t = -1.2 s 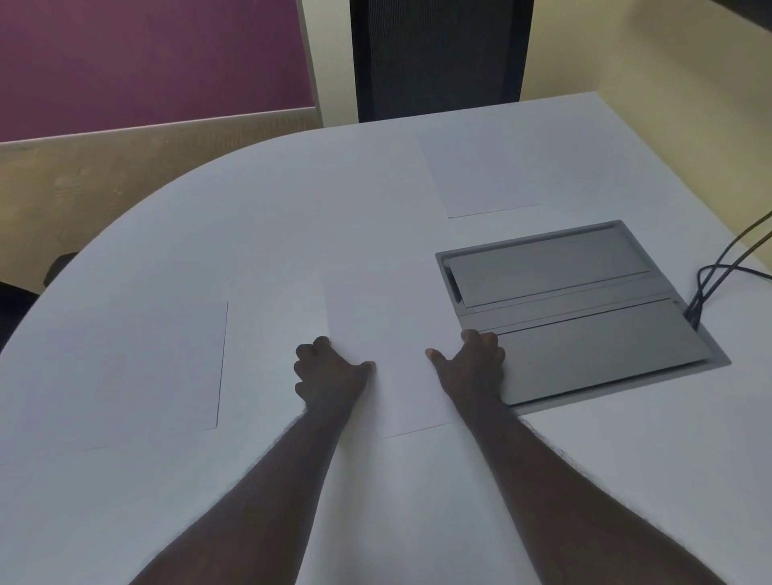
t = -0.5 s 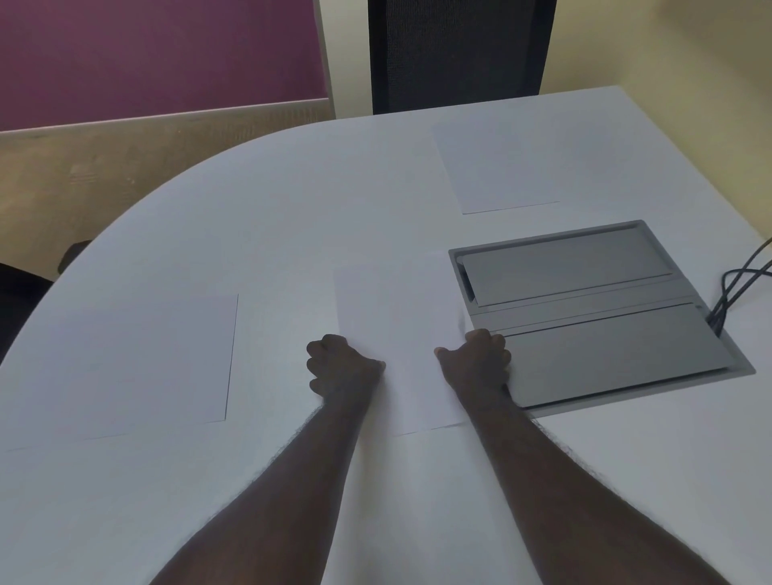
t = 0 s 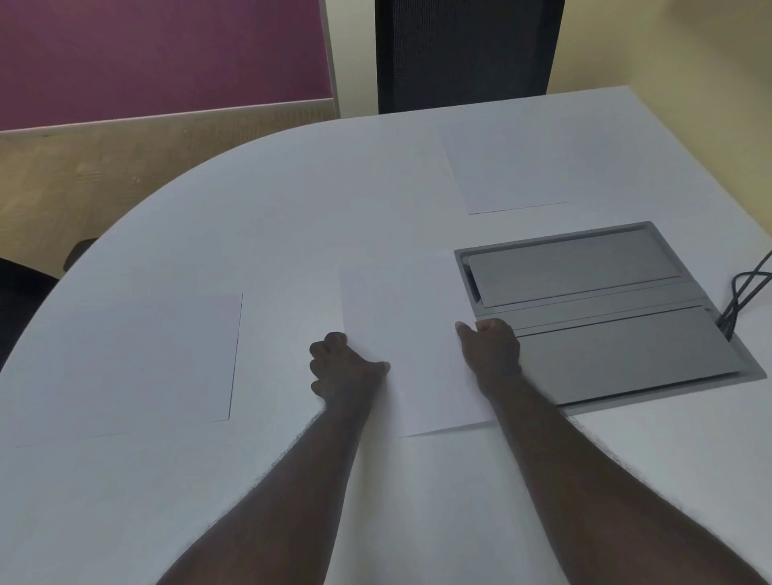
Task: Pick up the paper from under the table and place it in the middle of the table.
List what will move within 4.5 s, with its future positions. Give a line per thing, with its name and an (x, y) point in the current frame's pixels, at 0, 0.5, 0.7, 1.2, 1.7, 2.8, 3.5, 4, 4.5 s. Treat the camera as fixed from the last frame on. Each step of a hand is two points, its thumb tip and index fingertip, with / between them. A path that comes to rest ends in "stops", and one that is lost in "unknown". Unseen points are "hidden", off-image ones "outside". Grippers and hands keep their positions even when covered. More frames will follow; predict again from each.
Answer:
white sheet of paper: (409, 340) (415, 341) (416, 341) (411, 350) (392, 452) hidden hidden hidden outside
left hand: (385, 364)/(342, 340) (366, 344)/(348, 340) (349, 339)/(339, 340) (314, 356)/(326, 368) (212, 477)/(235, 484) unknown
right hand: (461, 325)/(471, 330) (475, 336)/(475, 337) (478, 337)/(479, 340) (486, 342)/(484, 345) (526, 438)/(518, 441) unknown

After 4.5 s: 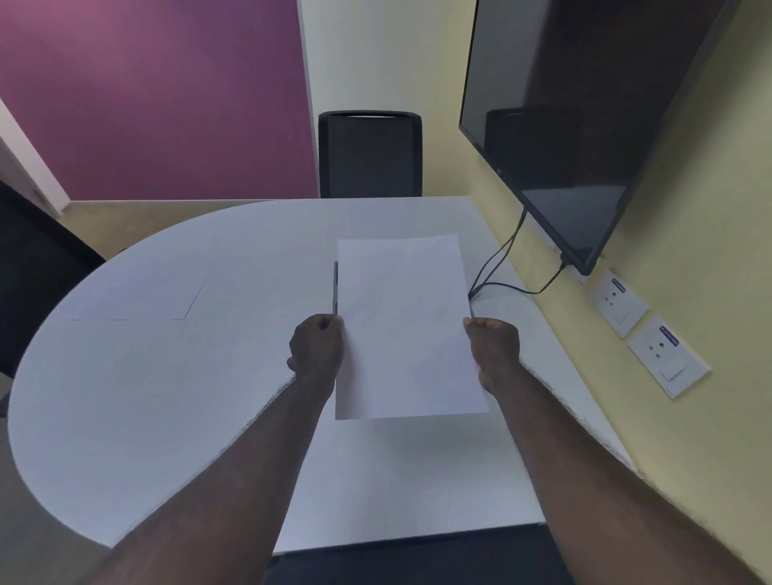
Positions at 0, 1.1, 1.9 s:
white sheet of paper: (403, 324) (402, 399) (403, 408)
left hand: (333, 324)/(337, 338) (351, 393)/(357, 397) (356, 410)/(355, 406)
right hand: (465, 319)/(466, 322) (447, 397)/(447, 404) (448, 407)/(455, 409)

